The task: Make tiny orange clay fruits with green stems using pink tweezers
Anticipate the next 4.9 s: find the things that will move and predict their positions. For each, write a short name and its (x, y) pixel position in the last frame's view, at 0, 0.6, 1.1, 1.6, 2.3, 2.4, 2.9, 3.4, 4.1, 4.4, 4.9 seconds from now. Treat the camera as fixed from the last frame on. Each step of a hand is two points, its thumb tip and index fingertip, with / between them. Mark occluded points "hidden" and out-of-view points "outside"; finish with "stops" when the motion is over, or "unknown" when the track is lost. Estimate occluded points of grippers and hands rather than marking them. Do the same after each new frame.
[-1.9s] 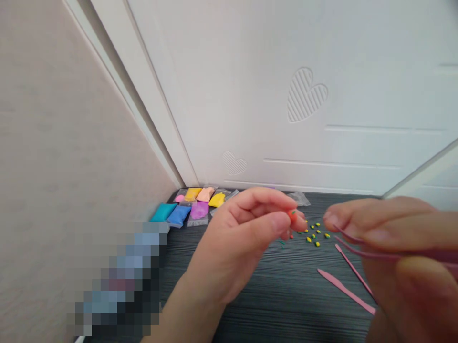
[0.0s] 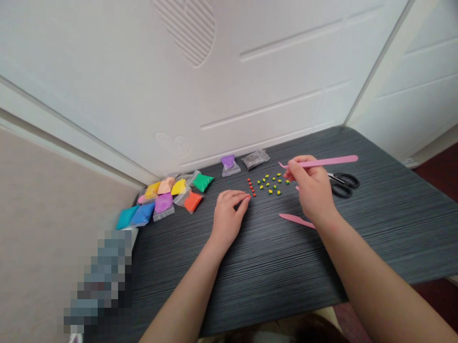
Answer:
pink curved tweezers: (318, 163) (313, 164) (311, 164) (309, 165) (277, 179) (272, 183) (267, 184) (263, 184) (265, 175) (283, 168) (276, 172)
left hand: (250, 200)/(253, 197) (257, 205)/(260, 201) (253, 205)/(256, 201) (256, 203)/(258, 201) (235, 192)/(238, 193) (226, 188)/(231, 190) (222, 187)/(229, 191) stops
right hand: (292, 161)/(289, 166) (285, 166)/(284, 169) (285, 166)/(284, 169) (283, 166)/(282, 169) (265, 185)/(265, 185) (262, 190)/(261, 190) (258, 190)/(258, 191) (253, 187)/(254, 188) (258, 177)/(256, 173) (275, 170)/(276, 169) (268, 173)/(267, 173)

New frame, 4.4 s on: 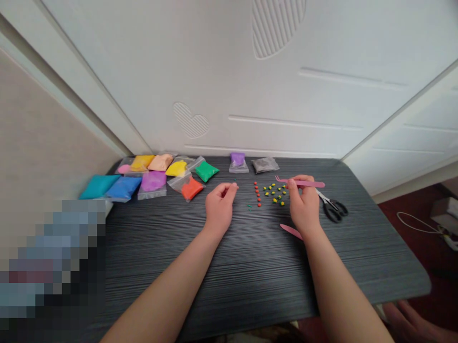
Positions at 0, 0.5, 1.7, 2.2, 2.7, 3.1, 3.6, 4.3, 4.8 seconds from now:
pink curved tweezers: (301, 183) (294, 185) (311, 184) (319, 185) (306, 188) (289, 191) (308, 189) (285, 192) (279, 249)
left hand: (237, 185)/(239, 190) (237, 185)/(239, 190) (237, 185)/(239, 191) (237, 185)/(239, 191) (237, 185)/(239, 191) (236, 186)/(239, 191) (233, 185)/(234, 187) (236, 191)/(240, 192) (199, 203)/(199, 193)
right hand: (294, 183)/(292, 182) (287, 184)/(283, 184) (302, 183)/(299, 185) (311, 185)/(307, 186) (297, 188)/(294, 191) (284, 191)/(281, 195) (299, 189)/(296, 193) (282, 193)/(277, 190) (286, 265)/(274, 253)

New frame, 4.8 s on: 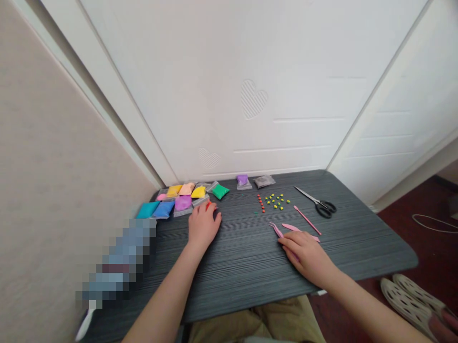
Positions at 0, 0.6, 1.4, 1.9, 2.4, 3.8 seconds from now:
pink curved tweezers: (281, 236) (287, 231) (293, 235) stops
bag of orange clay: (208, 205) (220, 219) (229, 224) (232, 215) stops
left hand: (219, 213)/(217, 206) (219, 225)/(220, 216) (228, 226)/(230, 219) (231, 230)/(231, 228) (235, 230)/(234, 226) (232, 228)/(233, 225)
right hand: (289, 250)/(279, 242) (283, 235)/(278, 227) (243, 225)/(244, 228) (238, 229)/(238, 231) (238, 231)/(237, 233) (237, 232)/(234, 233)

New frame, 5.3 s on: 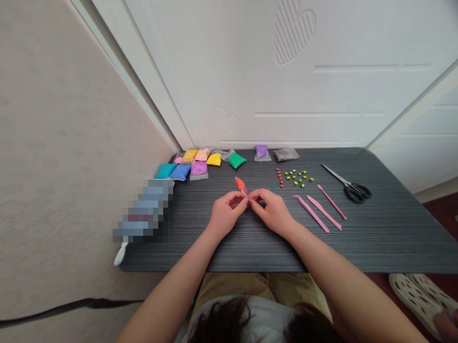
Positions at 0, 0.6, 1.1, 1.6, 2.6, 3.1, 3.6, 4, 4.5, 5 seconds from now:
bag of orange clay: (242, 187) (243, 195) (245, 191) (243, 198) (246, 197) (248, 197) (244, 199) (245, 195) (244, 200) (239, 201)
left hand: (248, 201)/(249, 201) (247, 207)/(247, 214) (241, 195)/(227, 175) (240, 194)/(240, 189) (239, 195)/(240, 193) (249, 203)/(250, 192) (248, 201)/(246, 189) (251, 203)/(245, 192) (245, 205)/(245, 200) (245, 201)/(246, 202)
right hand: (253, 202)/(248, 201) (259, 196)/(258, 196) (260, 192)/(264, 191) (257, 201)/(248, 199) (259, 193)/(256, 195) (257, 195)/(256, 198) (253, 202)/(252, 204) (258, 197)/(254, 196) (254, 204)/(250, 205) (266, 195)/(258, 191)

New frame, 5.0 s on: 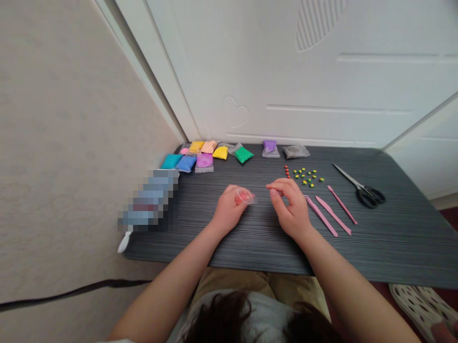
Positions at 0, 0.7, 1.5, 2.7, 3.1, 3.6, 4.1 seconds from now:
bag of orange clay: (245, 197) (248, 193) (250, 193) (249, 185) stops
left hand: (251, 197)/(252, 199) (256, 202)/(250, 182) (250, 194)/(252, 188) (245, 189)/(249, 187) (246, 188)/(249, 186) (249, 193)/(252, 182) (249, 193)/(249, 183)
right hand: (275, 193)/(267, 188) (262, 197)/(261, 197) (263, 193)/(259, 191) (259, 202)/(257, 195) (261, 199)/(258, 199) (260, 200)/(259, 199) (258, 202)/(258, 203)

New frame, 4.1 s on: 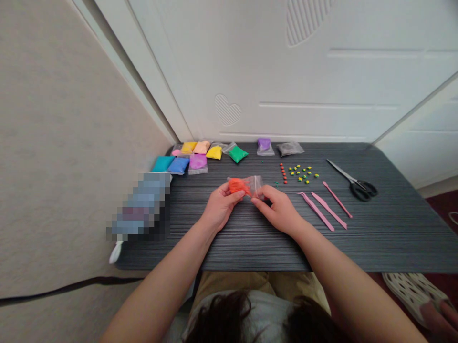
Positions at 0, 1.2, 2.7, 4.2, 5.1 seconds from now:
bag of orange clay: (244, 187) (247, 187) (251, 194) stops
left hand: (245, 193)/(244, 183) (248, 193)/(248, 189) (250, 198)/(253, 192) stops
right hand: (255, 202)/(255, 203) (259, 194)/(257, 194) (263, 201)/(258, 199) (260, 205)/(252, 197) (257, 203)/(256, 205)

